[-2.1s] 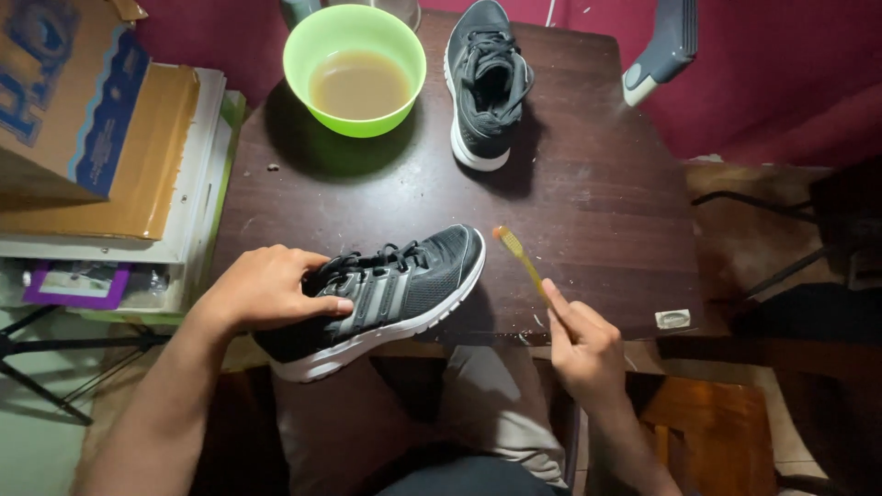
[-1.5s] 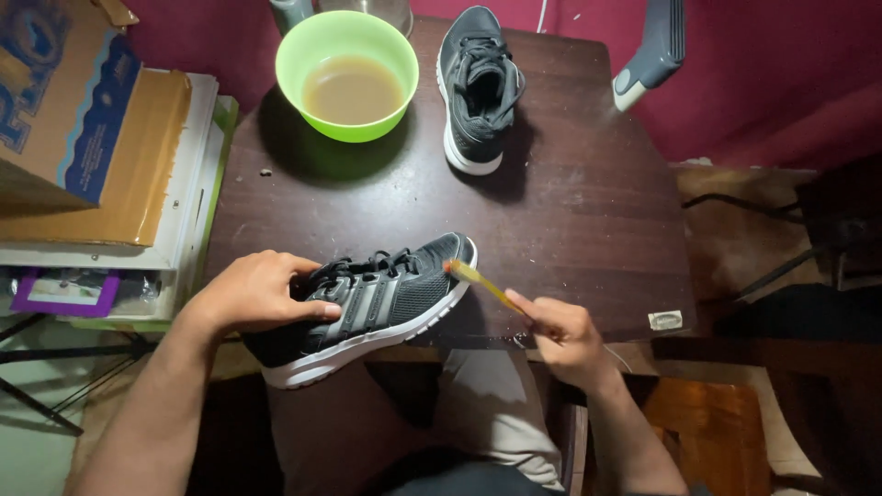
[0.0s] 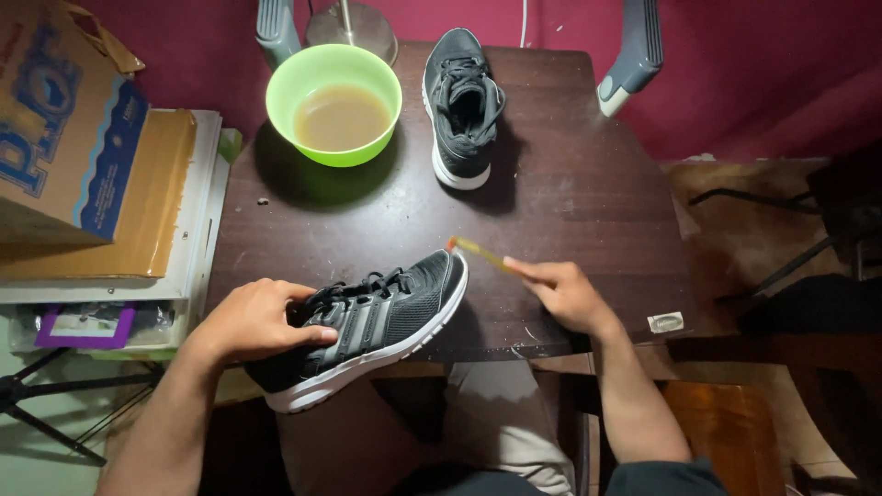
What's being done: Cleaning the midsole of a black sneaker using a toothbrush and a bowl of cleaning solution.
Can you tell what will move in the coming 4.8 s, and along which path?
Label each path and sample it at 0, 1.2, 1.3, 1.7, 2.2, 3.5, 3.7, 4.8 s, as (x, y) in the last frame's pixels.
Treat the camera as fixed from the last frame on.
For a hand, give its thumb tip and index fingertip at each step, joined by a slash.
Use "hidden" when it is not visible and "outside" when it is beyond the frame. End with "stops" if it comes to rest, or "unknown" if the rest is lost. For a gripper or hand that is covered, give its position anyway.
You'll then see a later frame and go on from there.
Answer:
black sneaker with white midsole: (361, 328) (384, 348) (385, 347) (389, 350) (391, 355) (391, 339) (386, 336) (386, 352)
yellow toothbrush with orange tip: (491, 258) (541, 297) (505, 312) (526, 316) (529, 327) (521, 328) (524, 331) (493, 311)
left hand: (333, 331)/(319, 308) (364, 381)/(396, 351) (368, 386)/(397, 352) (385, 389)/(404, 359) (401, 380)/(406, 364) (353, 374)/(396, 349) (349, 370)/(391, 346) (375, 389)/(398, 360)
right hand: (528, 282)/(507, 262) (571, 356)/(560, 311) (548, 372)/(524, 325) (580, 395)/(545, 333) (585, 407)/(552, 348) (545, 402)/(535, 352) (546, 402)/(539, 358) (541, 376)/(512, 328)

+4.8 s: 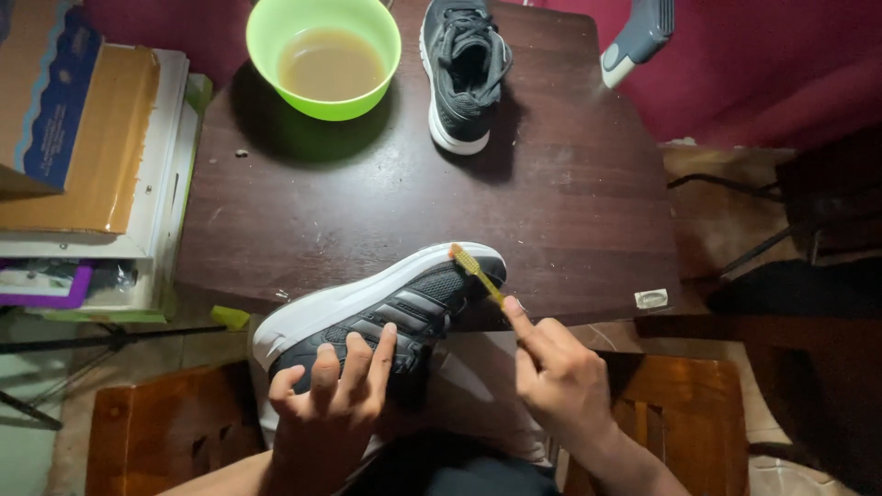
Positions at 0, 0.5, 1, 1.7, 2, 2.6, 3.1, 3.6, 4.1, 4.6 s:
black sneaker with white midsole: (378, 320) (378, 316) (375, 313) (378, 309) (374, 307) (374, 299) (389, 284) (395, 269) stops
yellow toothbrush with orange tip: (488, 282) (449, 314) (460, 309) (472, 303) (460, 313) (483, 324) (386, 60) (366, 38) (368, 2) (382, 51)
left hand: (366, 357)/(390, 328) (377, 367)/(390, 327) (367, 362)/(387, 323) (432, 409)/(386, 319) (440, 416)/(382, 315) (431, 408)/(377, 306) (359, 290)/(380, 285) (341, 295)/(367, 269) (336, 317)/(347, 266) (336, 305)/(342, 270)
right hand: (532, 349)/(507, 300) (519, 361)/(474, 321) (538, 369)/(485, 318) (563, 353)/(501, 309) (549, 352)/(489, 319) (572, 379)/(511, 332) (448, 99)/(396, 59) (406, 55)/(384, 42) (419, 66)/(390, 17) (436, 100)/(398, 65)

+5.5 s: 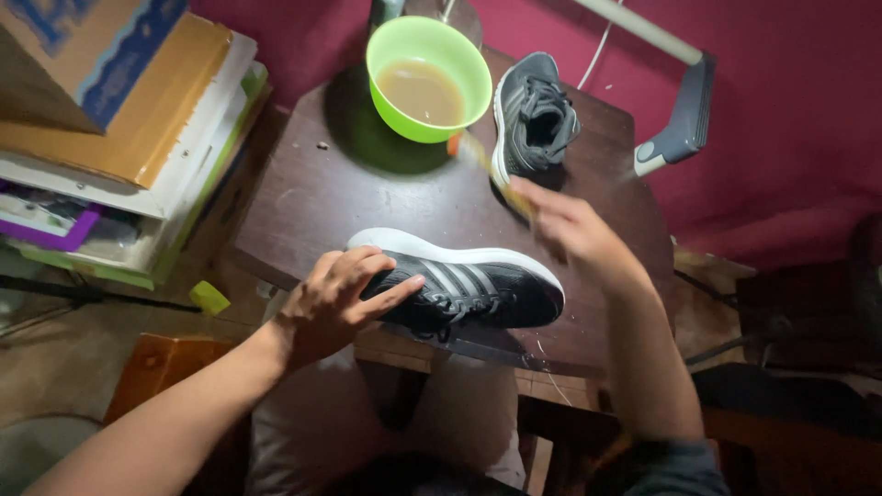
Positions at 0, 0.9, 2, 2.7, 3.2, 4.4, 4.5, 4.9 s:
yellow toothbrush with orange tip: (491, 169) (476, 316) (491, 329) (443, 291) (446, 291) (434, 290) (451, 300) (444, 295)
left hand: (386, 297)/(416, 280) (381, 301)/(419, 298) (384, 302)/(420, 301) (387, 302)/(423, 299) (391, 303)/(426, 301) (371, 291)/(389, 301) (372, 292)/(389, 300) (372, 300)/(392, 313)
right hand: (540, 222)/(517, 186) (504, 404)/(499, 334) (552, 426)/(513, 345) (501, 358)/(469, 308) (499, 359)/(471, 305) (495, 345)/(462, 305) (527, 371)/(479, 312) (502, 347)/(466, 305)

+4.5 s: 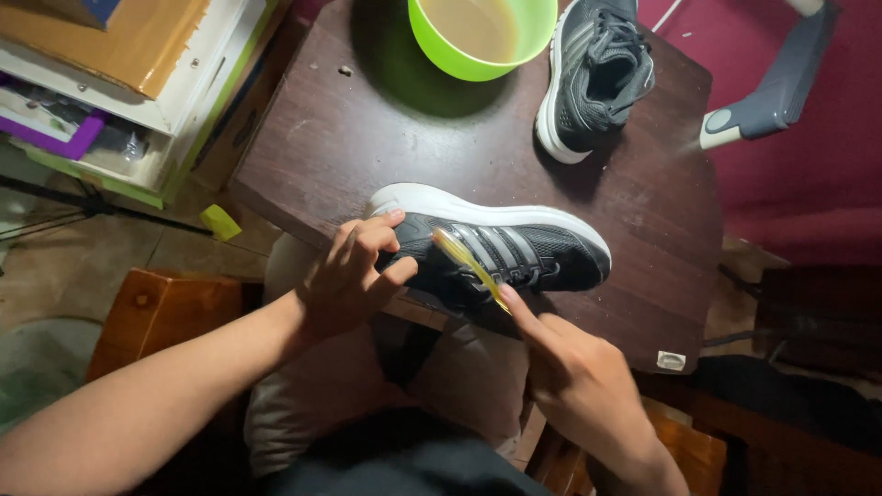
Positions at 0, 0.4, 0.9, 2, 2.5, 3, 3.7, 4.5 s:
black sneaker with white midsole: (485, 252) (485, 256) (487, 261) (489, 241) (428, 245) (383, 299) (386, 291) (384, 285)
yellow toothbrush with orange tip: (475, 269) (469, 263) (483, 272) (613, 188) (472, 297) (501, 258) (484, 235) (393, 329)
left hand: (388, 250)/(406, 262) (388, 258)/(409, 276) (403, 276)/(415, 286) (411, 236)/(404, 229) (408, 268)/(369, 189) (381, 300)/(409, 236) (382, 278)/(406, 230) (384, 237)/(403, 234)
right hand: (548, 357)/(506, 288) (526, 329)/(493, 280) (546, 349)/(514, 290) (621, 259)/(627, 202) (471, 375)/(504, 291) (554, 310)/(531, 281) (522, 305)/(513, 260) (470, 383)/(429, 347)

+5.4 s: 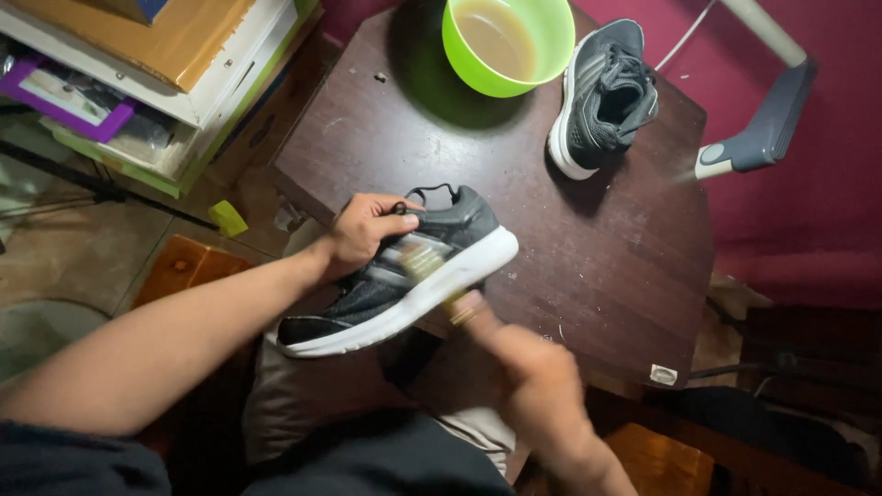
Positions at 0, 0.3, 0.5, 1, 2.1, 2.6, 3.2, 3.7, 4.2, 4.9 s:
black sneaker with white midsole: (402, 276) (404, 273) (402, 270) (404, 277) (401, 275) (411, 274) (412, 286) stops
yellow toothbrush with orange tip: (441, 282) (395, 319) (465, 259) (467, 256) (496, 273) (510, 253) (542, 245) (525, 262) (483, 272) (502, 289)
left hand: (416, 221)/(431, 220) (415, 221)/(433, 214) (413, 217)/(430, 215) (395, 229)/(424, 231) (400, 225)/(422, 214) (403, 228)/(418, 189) (447, 273)/(437, 234) (446, 275)/(437, 231) (453, 285)/(442, 245) (445, 289)/(444, 246)
right hand: (466, 333)/(461, 304) (473, 394)/(429, 337) (503, 328)/(488, 289) (508, 347)/(492, 283) (530, 346)/(510, 293) (547, 315)/(526, 275) (572, 317)/(556, 266) (567, 333)/(537, 281) (542, 346)/(514, 292) (547, 364)/(524, 314)

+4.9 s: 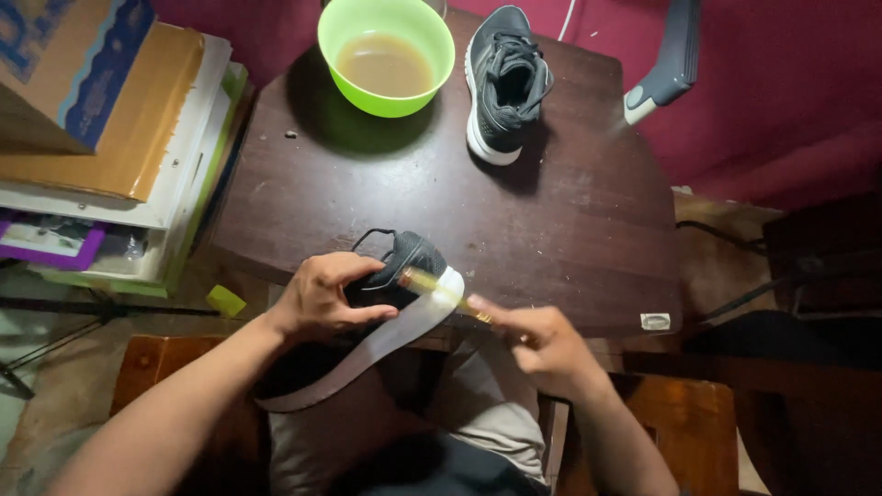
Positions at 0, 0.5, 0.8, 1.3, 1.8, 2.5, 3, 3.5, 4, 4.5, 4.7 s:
black sneaker with white midsole: (367, 320) (373, 329) (378, 330) (399, 329) (402, 334) (395, 325) (390, 326) (389, 328) (399, 311) (463, 358) (485, 349)
yellow toothbrush with orange tip: (448, 295) (437, 307) (456, 295) (467, 290) (475, 288) (463, 314) (481, 268) (472, 263) (455, 291) (513, 287) (595, 337)
left hand: (396, 311)/(384, 271) (402, 326)/(395, 290) (402, 328)/(399, 290) (405, 337)/(404, 298) (408, 346)/(404, 316) (399, 340)/(394, 314) (399, 342)/(384, 307) (400, 341)/(384, 304) (393, 343)/(379, 269) (493, 399)/(434, 319) (515, 425)/(473, 352)
right hand: (514, 352)/(472, 312) (495, 358)/(461, 323) (507, 353)/(471, 307) (520, 335)/(490, 301) (525, 339)/(497, 301) (532, 350)/(492, 318) (531, 320)/(500, 281) (525, 316)/(495, 275) (497, 347)/(474, 303) (546, 342)/(532, 302) (623, 389)/(625, 352)

